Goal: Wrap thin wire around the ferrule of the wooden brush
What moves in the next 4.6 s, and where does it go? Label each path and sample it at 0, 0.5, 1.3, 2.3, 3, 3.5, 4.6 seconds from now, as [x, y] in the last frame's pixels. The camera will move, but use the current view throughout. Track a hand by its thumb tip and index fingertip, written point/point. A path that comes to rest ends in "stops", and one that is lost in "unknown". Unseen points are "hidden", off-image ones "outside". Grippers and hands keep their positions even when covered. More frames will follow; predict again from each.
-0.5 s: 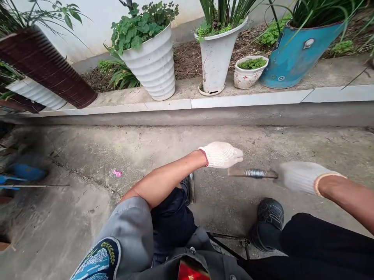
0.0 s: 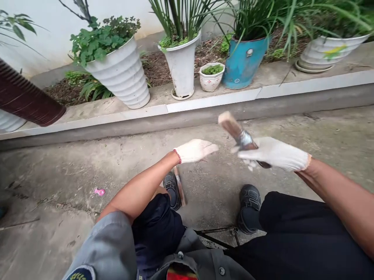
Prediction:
wooden brush with wire-wrapped ferrule: [244, 139] [234, 148] [248, 114] [254, 112] [217, 174] [246, 115] hidden
thin wire strand: hidden hidden [226, 135] [231, 132] [211, 156] [227, 134] [227, 140]
left hand: [216, 149]/[209, 157] [212, 153]/[206, 160] [214, 154]/[209, 162] [214, 149]/[207, 157] [208, 142]/[204, 150] [216, 149]/[210, 158] [218, 154]/[210, 162]
right hand: [234, 157]/[235, 154] [253, 158]/[253, 156] [242, 130]/[243, 135] [247, 126]/[244, 128] [242, 179]/[238, 177] [238, 134]/[239, 138] unknown

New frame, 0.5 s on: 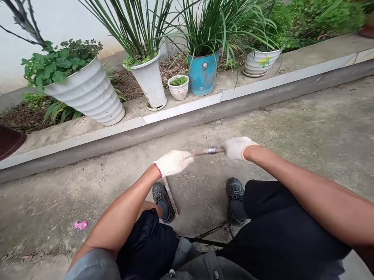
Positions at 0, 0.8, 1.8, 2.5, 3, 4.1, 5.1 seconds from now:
wooden brush with wire-wrapped ferrule: [211, 150] [215, 119] [219, 116] [201, 177] [213, 120] hidden [204, 127]
thin wire strand: hidden [201, 140] [204, 137] [191, 161] [201, 139] [202, 144] hidden
left hand: [191, 159]/[188, 166] [194, 159]/[190, 168] [193, 155]/[188, 164] [186, 149]/[185, 157] [194, 154]/[190, 164] [197, 159]/[191, 168] [193, 158]/[187, 165]
right hand: [228, 156]/[228, 154] [213, 134]/[215, 137] [215, 129]/[215, 131] [222, 177]/[219, 176] [210, 138]/[212, 140] unknown

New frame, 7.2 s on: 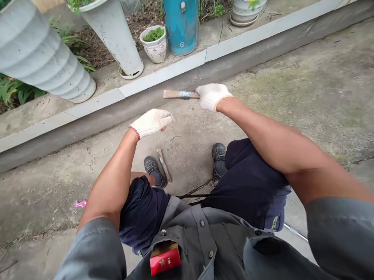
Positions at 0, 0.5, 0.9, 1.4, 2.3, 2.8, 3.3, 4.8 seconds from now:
wooden brush with wire-wrapped ferrule: [184, 95] [183, 136] [187, 77] [185, 139] [184, 138] [183, 86] [182, 147] [183, 81]
thin wire strand: hidden hidden [178, 98] [177, 109] [174, 128] [176, 104] [174, 134] [174, 105]
right hand: [199, 105]/[199, 102] [196, 141]/[193, 138] [192, 95]/[193, 95] [201, 141]/[200, 137] [204, 135]/[202, 132] [192, 102]/[196, 102] [201, 143]/[200, 141] [187, 103]/[188, 102]

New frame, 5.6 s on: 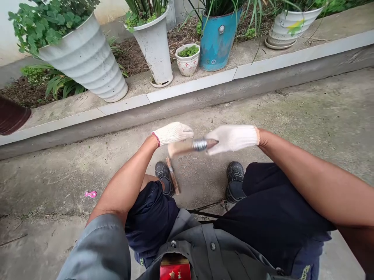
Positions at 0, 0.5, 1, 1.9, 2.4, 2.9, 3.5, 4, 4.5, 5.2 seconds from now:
wooden brush with wire-wrapped ferrule: [199, 145] [216, 113] [196, 161] [198, 161] [224, 90] [199, 157] [209, 113] [202, 146] [220, 101] [207, 119]
thin wire strand: hidden hidden hidden [196, 145] [208, 114] [195, 140] hidden hidden hidden hidden
left hand: [193, 137]/[186, 142] [194, 130]/[187, 138] [192, 135]/[185, 141] [192, 131]/[185, 138] [197, 132]/[188, 140] [189, 128]/[184, 136] [195, 135]/[187, 142] [196, 137]/[190, 142] [196, 133]/[196, 137] [195, 131]/[192, 138]
right hand: [209, 153]/[212, 148] [230, 123]/[231, 121] [213, 163]/[215, 159] [218, 161]/[218, 158] [228, 109]/[231, 109] [219, 157]/[218, 155] [224, 123]/[225, 122] [217, 151]/[220, 149] [233, 117]/[237, 116] [216, 138]/[217, 134]

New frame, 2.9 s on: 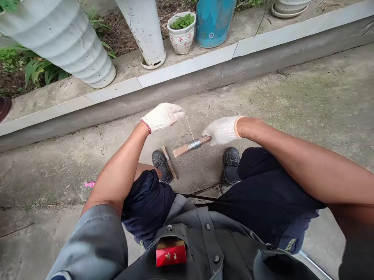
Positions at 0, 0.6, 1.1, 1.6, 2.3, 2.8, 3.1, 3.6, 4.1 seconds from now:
wooden brush with wire-wrapped ferrule: [194, 145] [205, 98] [197, 134] [216, 84] [202, 104] [215, 102] [195, 148] [213, 83] [202, 146]
thin wire strand: [189, 128] hidden hidden hidden hidden hidden [191, 131] [199, 105] hidden
left hand: [183, 115]/[178, 123] [189, 122]/[181, 130] [191, 124]/[184, 130] [190, 120]/[190, 124] [189, 118]/[186, 125] [190, 117]/[189, 123] [185, 117]/[183, 124] [192, 120]/[187, 128] [192, 124]/[188, 131]
right hand: [214, 143]/[214, 142] [220, 107]/[222, 106] [212, 138]/[215, 135] [230, 101]/[234, 100] [211, 124]/[212, 120] [234, 110]/[236, 109] [214, 149]/[216, 147] [224, 102]/[230, 100] [220, 145]/[224, 142]

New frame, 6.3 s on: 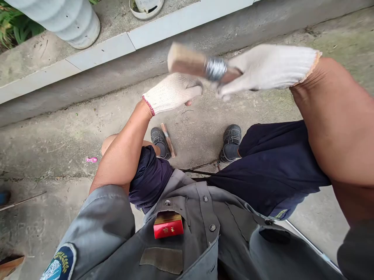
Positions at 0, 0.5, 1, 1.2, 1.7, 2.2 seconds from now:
wooden brush with wire-wrapped ferrule: [214, 69] [223, 69] [211, 105] [243, 10] hidden hidden
right hand: [220, 99]/[226, 93] [249, 78]/[249, 74] [222, 118]/[228, 110] [235, 57]/[233, 55] unknown

